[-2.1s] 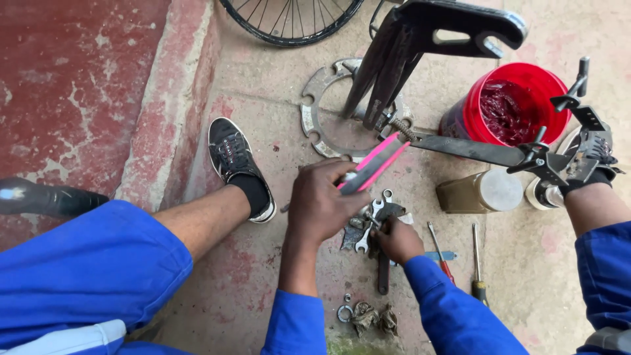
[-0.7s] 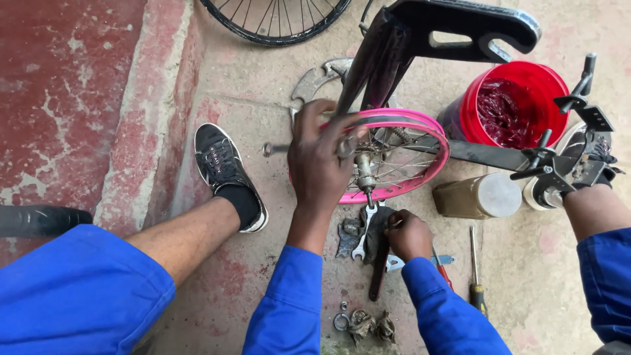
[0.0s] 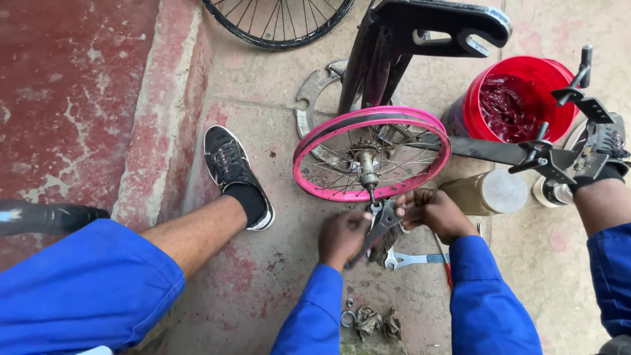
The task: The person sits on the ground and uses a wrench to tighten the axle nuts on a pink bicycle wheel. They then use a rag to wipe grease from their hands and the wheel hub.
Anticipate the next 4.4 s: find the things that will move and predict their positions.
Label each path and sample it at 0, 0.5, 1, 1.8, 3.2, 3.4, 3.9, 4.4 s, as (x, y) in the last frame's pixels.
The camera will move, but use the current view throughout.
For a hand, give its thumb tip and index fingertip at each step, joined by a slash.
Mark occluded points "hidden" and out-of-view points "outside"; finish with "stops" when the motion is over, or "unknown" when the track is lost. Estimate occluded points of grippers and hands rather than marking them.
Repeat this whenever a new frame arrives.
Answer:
dark flat cone wrench: (375, 233) (344, 217) (340, 220) (367, 231) (386, 221) (386, 224) (350, 221) (329, 216)
silver combination wrench: (306, 235) (324, 267) stops
beige greasy rag: (377, 323) (377, 323) (377, 323) (382, 220) (383, 208) (395, 206) (387, 239) (379, 273)
small double open-ended wrench: (374, 215) (374, 215) (395, 217) hidden (398, 201) stops
dark dirty cloth: (383, 243) (383, 229) (403, 232) (425, 218) stops
left hand: (372, 221)/(365, 224) (347, 229)/(347, 227) (343, 232)/(339, 231) (368, 249)/(367, 231) (392, 219)/(389, 236) (387, 222)/(394, 246) (351, 224)/(348, 225) (325, 234)/(324, 216)
right hand: (399, 214)/(399, 204) (387, 223)/(394, 212) (423, 214)/(434, 219) (403, 219)/(404, 218) (390, 200)/(383, 200) (384, 205)/(388, 210) (382, 219)/(393, 240) (372, 233)/(381, 240)

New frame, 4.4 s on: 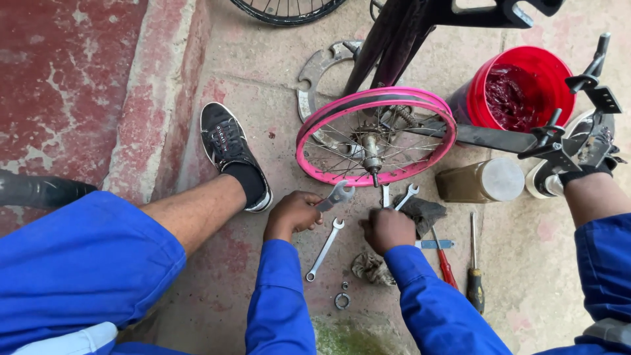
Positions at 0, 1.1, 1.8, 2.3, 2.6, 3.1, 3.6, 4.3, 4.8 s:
dark flat cone wrench: (325, 203) (369, 118) (355, 153) (342, 164) (340, 160) (338, 164) (356, 129) (364, 121) (377, 122)
silver combination wrench: (324, 249) (380, 183) (418, 160) (387, 166) (383, 166) (376, 137) (378, 126) (368, 135) (376, 138)
left hand: (321, 221)/(320, 203) (341, 107)/(336, 92) (315, 138)/(344, 148) (311, 168)/(330, 162) (311, 166)/(333, 158) (334, 158)/(355, 155) (348, 108)/(382, 127) (347, 138)/(359, 106) (373, 132)/(395, 104)
right hand: (367, 222)/(375, 229) (377, 188)/(373, 193) (405, 182)/(400, 182) (375, 192)/(368, 198) (371, 191)/(363, 199) (377, 178)/(377, 175) (385, 171)/(380, 157) (373, 173)/(374, 168) (384, 184)/(379, 175)

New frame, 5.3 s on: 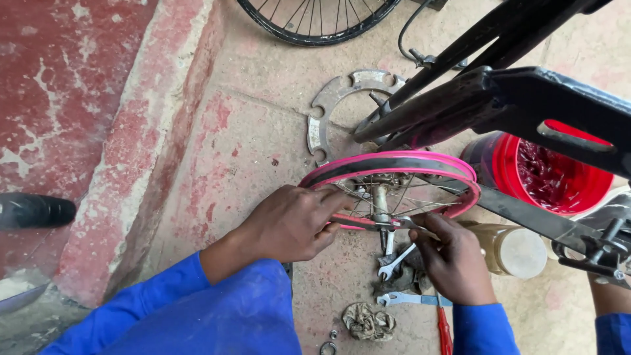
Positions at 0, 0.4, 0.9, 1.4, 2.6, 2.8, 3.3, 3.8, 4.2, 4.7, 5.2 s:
silver combination wrench: (426, 232) (438, 235) (437, 229) (438, 227) (426, 238) (425, 236) (445, 234) (442, 228) (440, 220) (442, 231) (440, 230)
left hand: (330, 223)/(348, 202) (332, 218)/(328, 225) (331, 224)/(326, 230) (330, 224)/(329, 228) (331, 240)/(327, 234) (330, 240)/(328, 234) (326, 233)/(334, 222) (333, 226)/(327, 225) (327, 221)/(323, 226) (333, 221)/(331, 222) (338, 221)/(334, 219)
right hand: (417, 238)/(415, 226) (405, 239)/(407, 233) (405, 232)/(408, 230) (398, 231)/(407, 227) (396, 241)/(400, 241) (394, 239)/(400, 239) (415, 238)/(418, 231) (410, 246)/(406, 225) (409, 234)/(409, 225) (405, 235)/(409, 233) (398, 233)/(410, 235)

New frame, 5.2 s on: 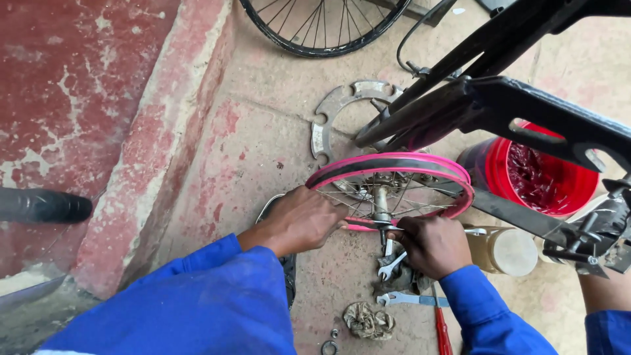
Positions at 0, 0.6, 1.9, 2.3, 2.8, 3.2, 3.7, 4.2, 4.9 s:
dark flat cone wrench: (357, 222) (359, 223) (349, 168) (349, 170) (356, 171) (355, 170) (351, 170) stops
silver combination wrench: (434, 230) (440, 228) (403, 247) (400, 248) (385, 268) (385, 269) (377, 272) (392, 258) (391, 257)
left hand: (337, 222)/(332, 221) (336, 225)/(337, 220) (338, 189)/(342, 173) (339, 195)/(339, 176) (343, 193)/(333, 177) (340, 195)/(337, 173) (341, 191)/(337, 173) (338, 195)/(333, 176) (338, 193)/(331, 175)
right hand: (394, 233)/(406, 236) (399, 233)/(408, 231) (392, 237)/(374, 240) (394, 237)/(375, 244) (387, 235)/(374, 247) (386, 237)/(373, 250) (388, 235)/(374, 240) (388, 236)/(374, 246) (388, 236)/(370, 241)

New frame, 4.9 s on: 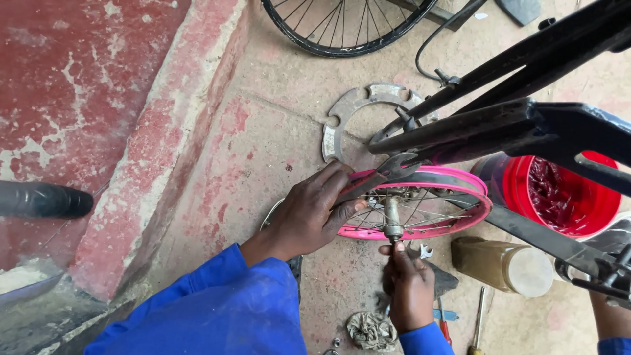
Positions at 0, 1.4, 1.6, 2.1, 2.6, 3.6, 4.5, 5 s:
dark flat cone wrench: (375, 179) (380, 182) (376, 178) (374, 173) (371, 172) (287, 186) (346, 345) outside
silver combination wrench: (404, 268) (401, 274) (400, 278) (399, 273) (398, 275) (375, 275) outside outside
left hand: (363, 203)/(356, 183) (358, 207)/(358, 184) (361, 203)/(357, 184) (362, 200)/(359, 177) (359, 200)/(357, 178) (287, 203)/(277, 208) (311, 224)/(314, 228) (171, 189)/(185, 179)
right hand: (402, 246)/(383, 251) (400, 249)/(386, 261) (400, 249)/(386, 262) (402, 245)/(387, 258) (394, 246)/(380, 260) (373, 289)/(382, 276) (376, 349)/(374, 347) (377, 304)/(381, 293)

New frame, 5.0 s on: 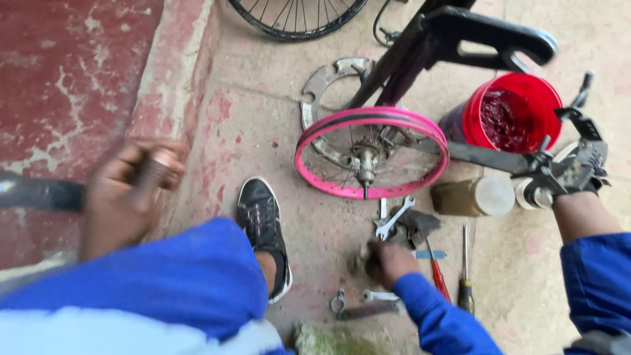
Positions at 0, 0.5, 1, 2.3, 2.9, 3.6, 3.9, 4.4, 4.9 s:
beige greasy rag: (367, 262) hidden hidden outside hidden hidden hidden hidden outside
left hand: (164, 158)/(175, 148) (115, 258)/(93, 280) (400, 276)/(481, 264) (355, 266)/(399, 257) (355, 333)/(393, 290) (449, 333)/(418, 308) (412, 316)/(421, 317) (349, 302)/(352, 290) (338, 281)/(359, 259)
right hand: (373, 260)/(375, 251) (464, 333)/(471, 351) outside/(448, 339) outside/(445, 308) (504, 291)/(479, 284) (505, 298)/(485, 280) (486, 288)/(488, 281) (497, 290)/(493, 252) outside

